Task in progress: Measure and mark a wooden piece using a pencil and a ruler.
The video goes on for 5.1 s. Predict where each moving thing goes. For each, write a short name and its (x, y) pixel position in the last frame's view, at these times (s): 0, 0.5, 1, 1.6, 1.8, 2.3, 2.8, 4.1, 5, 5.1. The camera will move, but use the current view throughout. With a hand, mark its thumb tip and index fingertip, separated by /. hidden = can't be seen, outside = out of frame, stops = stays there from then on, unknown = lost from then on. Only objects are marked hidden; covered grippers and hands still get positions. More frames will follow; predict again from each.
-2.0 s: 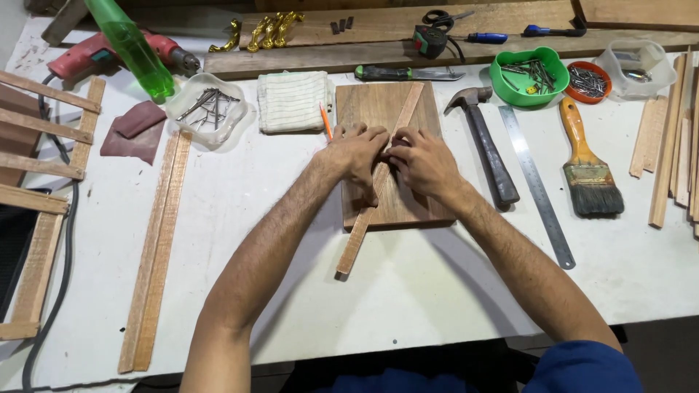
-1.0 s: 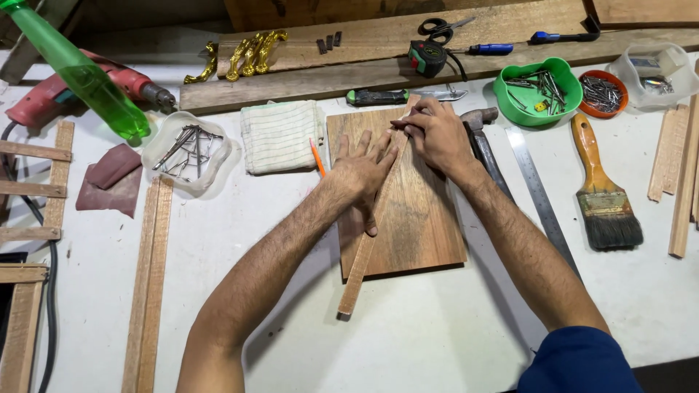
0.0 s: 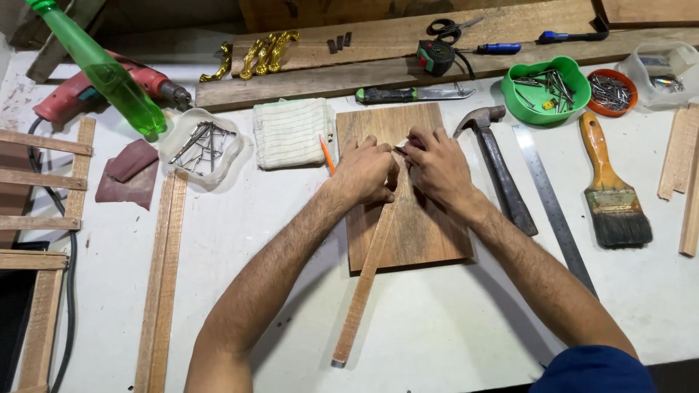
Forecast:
thin reddish wooden strip: (374, 246) (382, 255) (384, 245) (369, 230) (370, 227) (357, 222) (253, 270) (45, 355) (130, 364) (130, 364)
folded maroon sandpaper: (405, 146) (408, 141) (396, 150) (382, 162) (398, 130) (403, 115) (361, 161) (380, 156) stops
left hand: (387, 205)/(387, 190) (393, 206)/(392, 191) (388, 227)/(369, 209) (377, 214)/(366, 209) (376, 216)/(365, 211) (363, 208)/(351, 196) (280, 233)/(265, 223) (104, 305)/(94, 305) (288, 243)/(280, 236) (338, 234)/(329, 225)
right hand: (410, 157)/(407, 147) (407, 159)/(408, 148) (400, 165)/(400, 155) (384, 178)/(384, 170) (395, 140)/(400, 136) (403, 128)/(405, 119) (355, 179)/(361, 164) (152, 275)/(141, 258) (313, 221)/(310, 198) (360, 209)/(356, 184)

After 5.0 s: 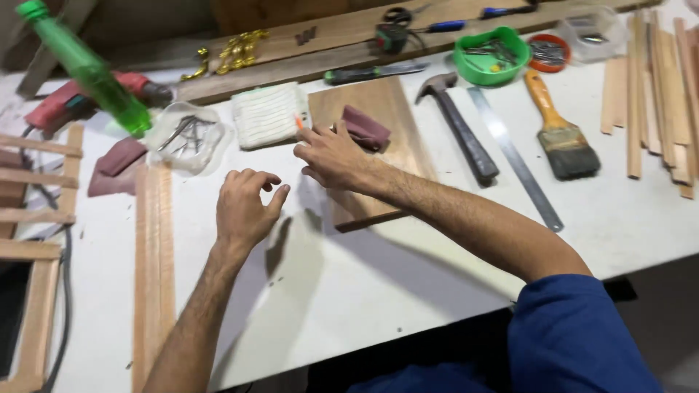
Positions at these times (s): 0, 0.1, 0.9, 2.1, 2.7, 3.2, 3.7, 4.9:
left hand: (285, 189)/(277, 185) (328, 177)/(319, 171) (633, 160)/(632, 148) (693, 162)/(690, 124) outside outside outside outside
right hand: (306, 175)/(301, 155) (346, 160)/(341, 137) (689, 138)/outside outside outside outside outside outside

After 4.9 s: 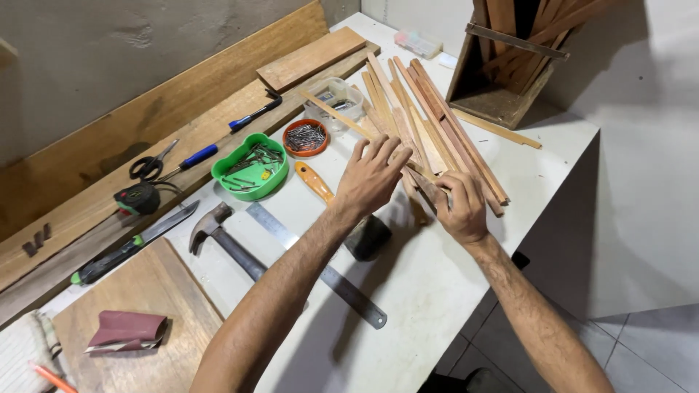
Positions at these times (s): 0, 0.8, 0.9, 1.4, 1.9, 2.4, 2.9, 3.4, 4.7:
folded maroon sandpaper: (128, 332) (128, 332) (126, 333) (117, 338) (139, 307) (114, 331) (116, 327) (116, 319) (123, 309)
thin light wooden strip: (374, 139) (89, 354) outside outside outside outside outside outside outside
left hand: (400, 173)/(407, 149) (182, 301)/(177, 288) (135, 333)/(129, 313) outside (99, 374)/(96, 358) (99, 371)/(99, 352) (92, 375)/(89, 354) (95, 380)/(97, 353) (97, 379)/(99, 352)
right hand: (435, 184)/(440, 180) (221, 288)/(210, 279) (183, 313)/(170, 298) (108, 378)/(110, 333) (128, 334)/(129, 311) (89, 351)/(97, 337) (93, 347)/(107, 331) (91, 342)/(110, 324) (104, 329)/(124, 316)

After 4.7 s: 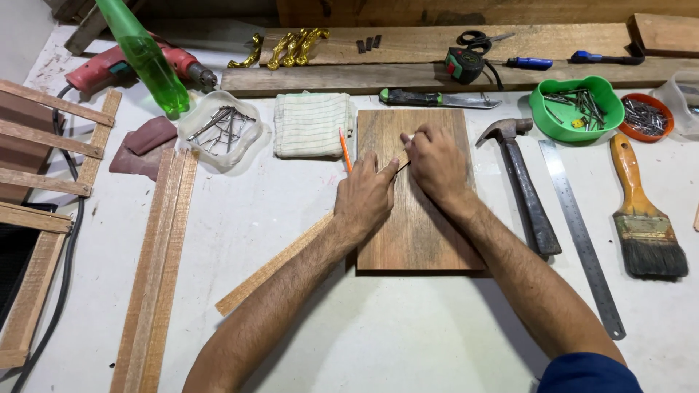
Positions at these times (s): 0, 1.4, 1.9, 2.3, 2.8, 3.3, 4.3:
folded maroon sandpaper: (408, 140) (437, 170) (437, 179) (444, 191) (433, 182) (429, 177) (406, 201)
thin light wooden strip: (323, 224) (410, 151) (409, 153) (411, 157) (411, 159) (414, 166) (404, 200)
left hand: (385, 178)/(395, 160) (415, 164)/(421, 162) (418, 159)/(417, 153) (418, 158)/(417, 152) (418, 162)/(422, 160) (411, 163)/(422, 159) (420, 231)/(386, 167)
right hand: (403, 145)/(414, 146) (428, 180)/(431, 174) (432, 190)/(434, 186) (440, 202)/(442, 196) (432, 187)/(433, 182) (430, 180)/(429, 175) (402, 201)/(408, 197)

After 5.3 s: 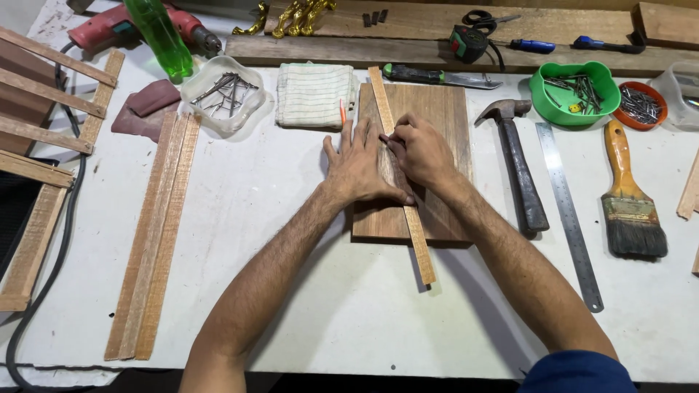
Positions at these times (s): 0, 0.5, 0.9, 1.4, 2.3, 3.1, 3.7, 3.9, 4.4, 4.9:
folded maroon sandpaper: (390, 140) (391, 130) (393, 144) (391, 120) (397, 139) (394, 112) (398, 101) (401, 110) (424, 103) (427, 112)
thin light wooden strip: (400, 172) (400, 173) (401, 174) (401, 177) (390, 216) (387, 214) (387, 206) (386, 212) (390, 219) (375, 216)
left hand: (407, 207)/(372, 125) (410, 211)/(376, 124) (409, 211)/(377, 124) (410, 207)/(392, 133) (393, 196)/(386, 118) (390, 196)/(388, 117) (388, 195)/(389, 115) (388, 195)/(386, 114) (397, 198)/(387, 125) (397, 184)/(379, 177)
right hand: (389, 144)/(395, 143) (389, 129)/(393, 127) (392, 146)/(398, 144) (391, 119)/(396, 115) (394, 141)/(401, 141) (390, 104)/(401, 106) (395, 93)/(402, 94) (398, 108)/(405, 110) (422, 103)/(428, 101) (421, 140)/(423, 125)

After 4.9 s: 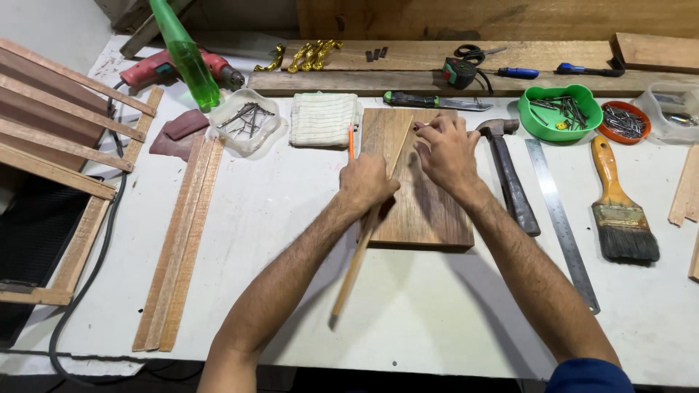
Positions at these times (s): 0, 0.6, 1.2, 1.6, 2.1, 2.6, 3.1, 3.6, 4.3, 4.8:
folded maroon sandpaper: (425, 127) (439, 135) stops
thin light wooden strip: (375, 213) (365, 197) (375, 190) (345, 182) (193, 225) (148, 238) (151, 258) (151, 258) hidden hidden
left hand: (395, 185)/(379, 180) (378, 164)/(368, 165) (379, 155)/(377, 155) (346, 148)/(346, 150) (201, 189)/(196, 185) (158, 201)/(155, 196) (204, 182)/(202, 173) (396, 177)/(396, 167) (636, 220)/(632, 211) (685, 219)/(686, 209)
right hand: (416, 146)/(417, 133) (396, 170)/(398, 163) (394, 167)/(396, 158) (359, 156)/(356, 159) (210, 191)/(213, 197) (162, 202)/(169, 205) (215, 195)/(219, 187) (441, 186)/(439, 166) (696, 250)/(693, 220) outside

